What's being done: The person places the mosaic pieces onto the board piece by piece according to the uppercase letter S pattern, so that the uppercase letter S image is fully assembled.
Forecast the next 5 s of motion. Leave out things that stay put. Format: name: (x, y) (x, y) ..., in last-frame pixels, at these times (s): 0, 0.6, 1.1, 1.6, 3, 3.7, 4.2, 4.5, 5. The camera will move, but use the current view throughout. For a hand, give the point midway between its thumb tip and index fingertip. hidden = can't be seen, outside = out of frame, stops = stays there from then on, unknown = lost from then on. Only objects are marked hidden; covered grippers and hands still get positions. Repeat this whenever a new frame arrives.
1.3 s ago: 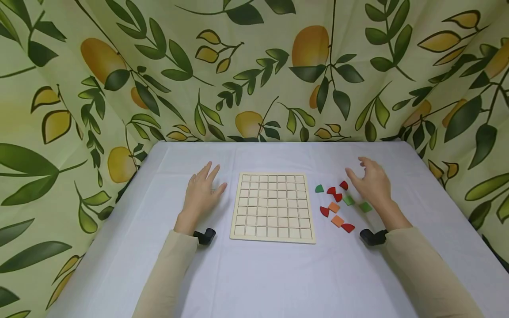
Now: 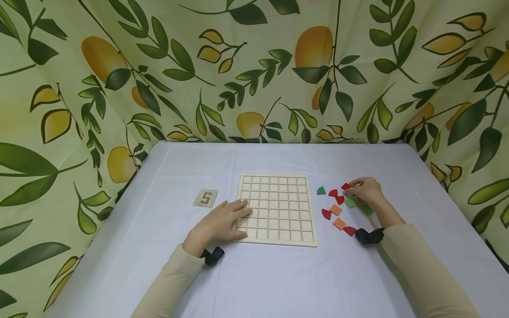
red quarter-circle piece: (345, 186) (344, 187) (341, 185) (327, 187) (297, 188) (290, 187) stops
left hand: (251, 225) (248, 231) (250, 231) (259, 232) stops
right hand: (352, 189) (351, 189) (347, 188) (332, 189) (301, 190) (295, 190) stops

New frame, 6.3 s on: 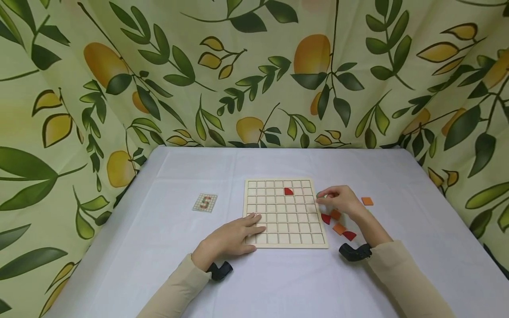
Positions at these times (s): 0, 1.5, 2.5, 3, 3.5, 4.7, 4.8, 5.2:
orange square piece: (367, 201) (367, 201) (365, 200) (355, 198) (345, 196) (318, 192) (317, 192) (310, 192)
right hand: (322, 200) (375, 201) (374, 202) (363, 199) (352, 197) (326, 194) (324, 194) (317, 194)

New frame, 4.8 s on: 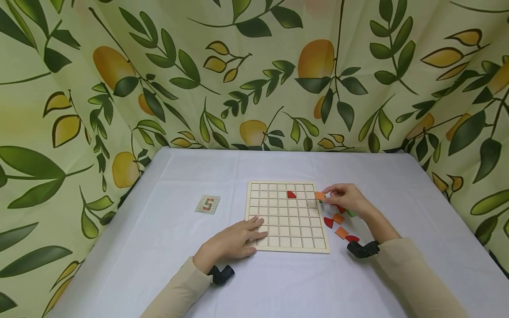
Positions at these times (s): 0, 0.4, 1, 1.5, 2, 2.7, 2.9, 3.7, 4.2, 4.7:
orange square piece: (320, 195) (313, 195) (303, 193) (294, 193) (288, 193) (284, 192) stops
right hand: (327, 197) (320, 197) (310, 195) (302, 195) (294, 195) (289, 195) (288, 195) (287, 196) (290, 194) (301, 194)

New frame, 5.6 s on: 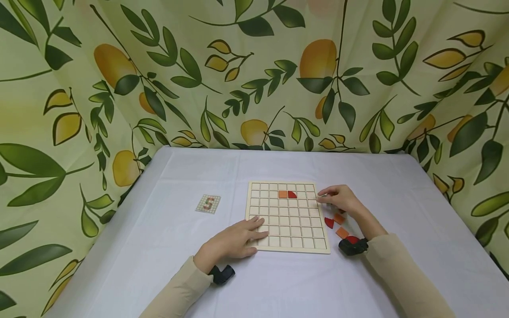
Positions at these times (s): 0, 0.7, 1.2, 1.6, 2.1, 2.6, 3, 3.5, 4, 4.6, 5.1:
red quarter-circle piece: (336, 201) (336, 201) (336, 201) (335, 200) (334, 199) (334, 198) (333, 197) (325, 196) (315, 195) (307, 195) (300, 193)
right hand: (322, 198) (334, 199) (339, 201) (339, 201) (342, 200) (341, 200) (339, 199) (332, 196) (323, 196) (314, 195) (306, 194)

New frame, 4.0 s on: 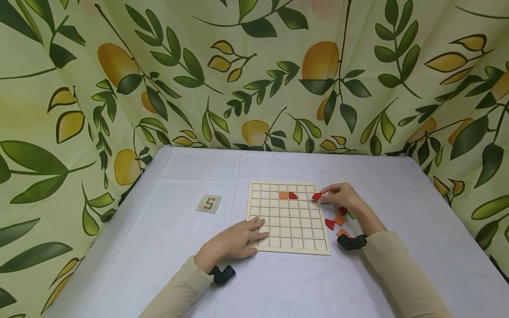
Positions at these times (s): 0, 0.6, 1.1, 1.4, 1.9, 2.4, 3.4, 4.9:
red quarter-circle piece: (317, 196) (308, 196) (301, 194) (298, 193) (292, 193) (286, 194) (276, 195) (275, 195)
right hand: (324, 197) (315, 197) (307, 195) (304, 195) (298, 195) (291, 196) (281, 196) (282, 195)

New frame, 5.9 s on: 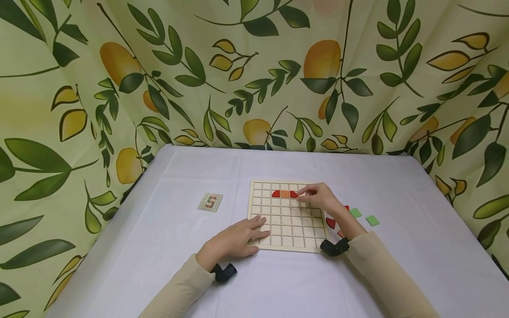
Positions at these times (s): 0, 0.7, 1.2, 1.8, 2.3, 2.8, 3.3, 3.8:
right hand: (301, 197) (316, 206) (337, 213) (364, 214) (374, 221) (378, 222) stops

